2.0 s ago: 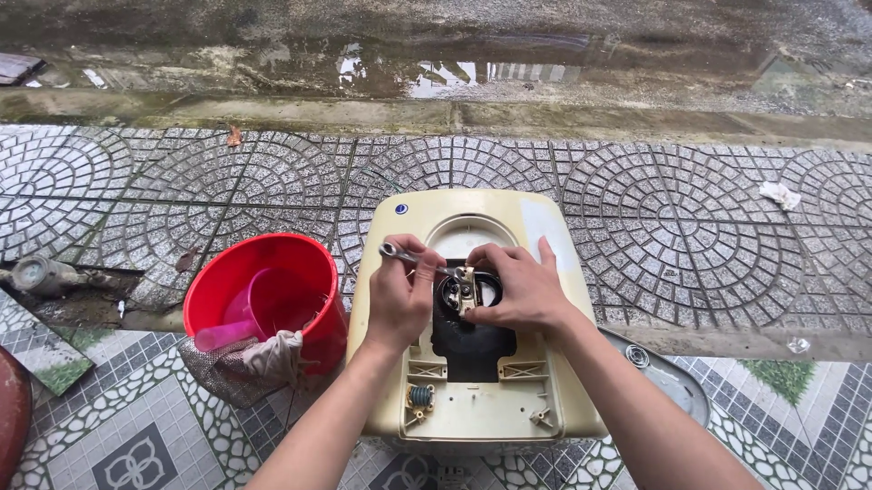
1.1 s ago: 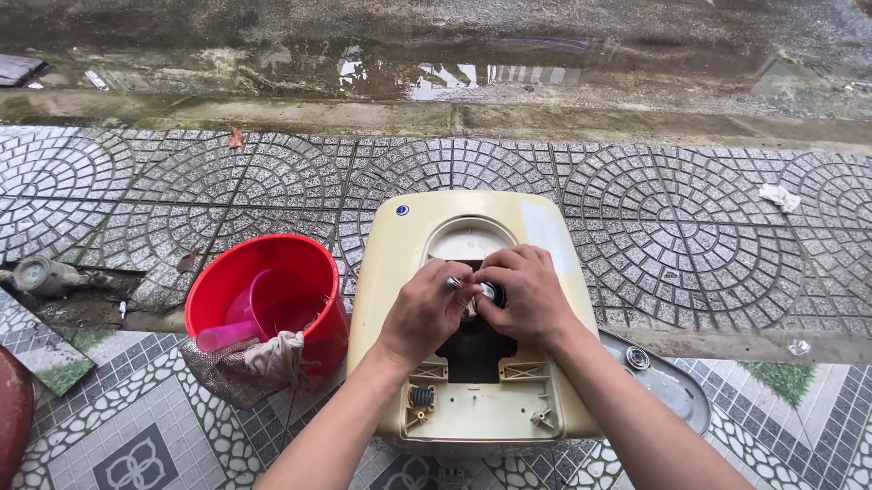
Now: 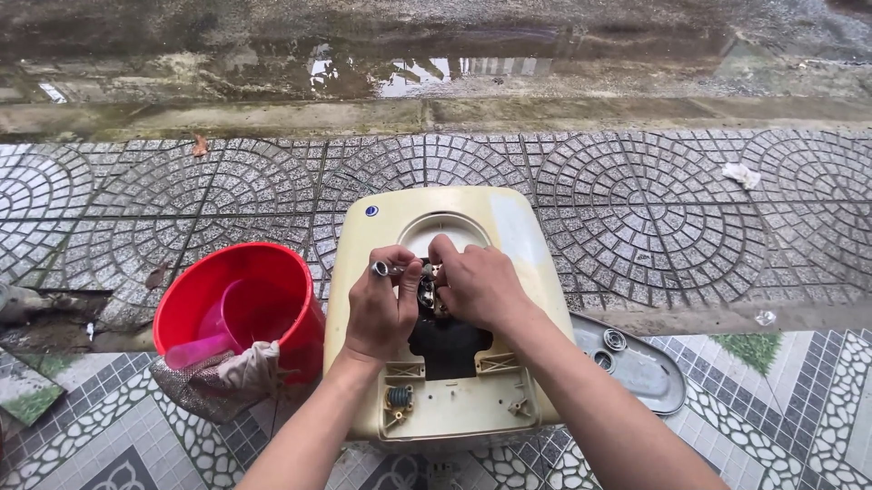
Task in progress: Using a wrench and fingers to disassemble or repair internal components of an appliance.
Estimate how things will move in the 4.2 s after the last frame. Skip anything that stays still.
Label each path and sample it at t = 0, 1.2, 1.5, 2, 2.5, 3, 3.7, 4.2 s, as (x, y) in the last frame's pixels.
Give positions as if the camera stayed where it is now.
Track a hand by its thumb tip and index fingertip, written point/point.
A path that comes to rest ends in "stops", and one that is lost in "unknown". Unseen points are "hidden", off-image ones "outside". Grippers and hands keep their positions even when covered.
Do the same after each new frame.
silver combination wrench: (398, 271) (392, 269) (431, 268) (443, 269) (383, 261) (387, 265) (434, 278) (395, 272)
left hand: (416, 265)/(407, 260) (409, 261)/(403, 258) (450, 273)/(438, 265) (458, 279)/(464, 270) (386, 247)/(383, 250) (397, 253)/(392, 258) (455, 282)/(444, 277) (413, 265)/(413, 262)
right hand: (445, 292)/(443, 264) (465, 271)/(458, 246) (464, 270)/(453, 254) (451, 277)/(450, 258) (445, 294)/(441, 266) (451, 292)/(440, 262) (449, 288)/(442, 264) (447, 298)/(443, 268)

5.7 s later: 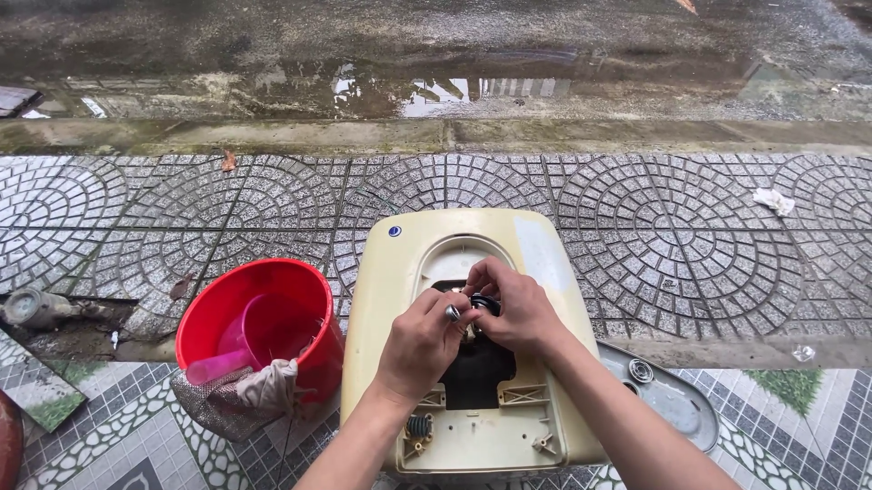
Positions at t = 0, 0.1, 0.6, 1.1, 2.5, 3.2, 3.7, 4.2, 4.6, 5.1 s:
silver combination wrench: (454, 312) (453, 314) (428, 303) (427, 302) (456, 312) (448, 307) (427, 303) (440, 302) stops
left hand: (474, 313)/(466, 312) (473, 311)/(471, 310) (449, 298)/(444, 293) (450, 299)/(440, 291) (480, 314)/(466, 311) (473, 308)/(463, 306) (455, 302)/(447, 298) (469, 303)/(458, 299) stops
right hand: (456, 312)/(470, 286) (463, 311)/(468, 287) (469, 319)/(465, 292) (465, 318)/(463, 300) (468, 318)/(464, 296) (463, 325)/(464, 300) (466, 320)/(465, 304) (473, 326)/(464, 293) (467, 326)/(461, 294) (465, 320)/(462, 293)

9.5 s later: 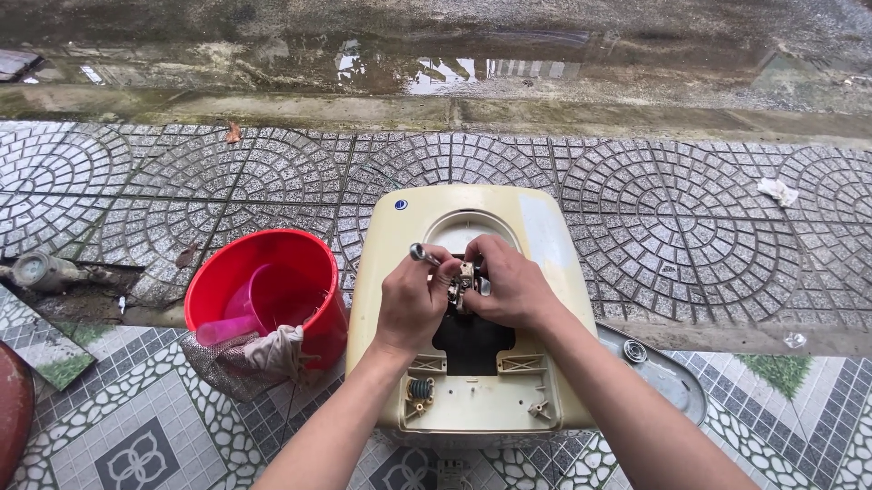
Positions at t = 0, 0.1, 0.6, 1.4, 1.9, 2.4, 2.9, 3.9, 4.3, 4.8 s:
silver combination wrench: (431, 259) (428, 258) (437, 259) (433, 257) (444, 265) (439, 263) (445, 267) (444, 273) (462, 290) (455, 281)
left hand: (458, 259)/(447, 266) (454, 256)/(445, 264) (463, 263)/(451, 269) (465, 261)/(448, 265) (473, 271)/(457, 275) (471, 268)/(455, 271) (476, 276)/(458, 276) (473, 271)/(457, 279) (483, 283)/(468, 285) (479, 276)/(470, 273)

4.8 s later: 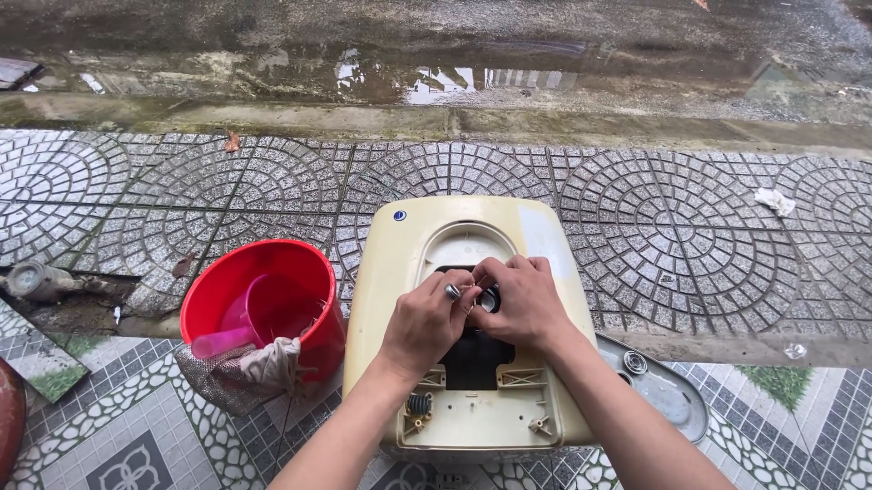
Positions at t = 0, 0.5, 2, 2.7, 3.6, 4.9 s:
silver combination wrench: (454, 293) (437, 282) (427, 276) (453, 289) (430, 277) (452, 290)
left hand: (478, 289)/(469, 285) (466, 283)/(453, 279) (447, 271)/(440, 269) (482, 292)/(463, 294) (463, 281)/(444, 282) (475, 289)/(460, 293)

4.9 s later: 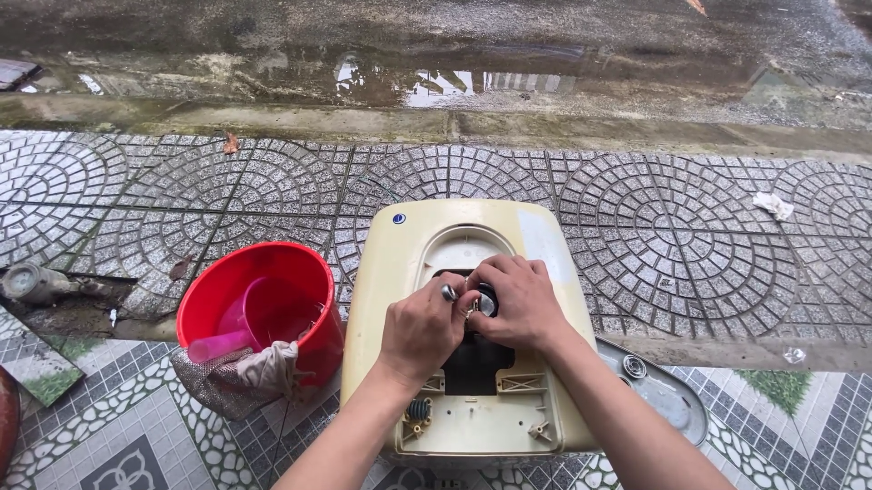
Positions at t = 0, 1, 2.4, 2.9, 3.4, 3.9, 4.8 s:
silver combination wrench: (451, 294) (418, 279) (455, 300) (444, 295) (445, 293) (419, 278) (445, 292)
left hand: (474, 292)/(459, 297) (443, 274)/(435, 280) (485, 296)/(461, 303) (474, 289)/(459, 299) (472, 284)/(460, 296) (451, 272)/(440, 281) (477, 292)/(458, 297)
right hand: (471, 315)/(473, 294) (463, 306)/(471, 299) (471, 315)/(470, 290) (470, 317)/(469, 290) (469, 316)/(471, 289) (471, 314)/(470, 292) (474, 321)/(468, 272)

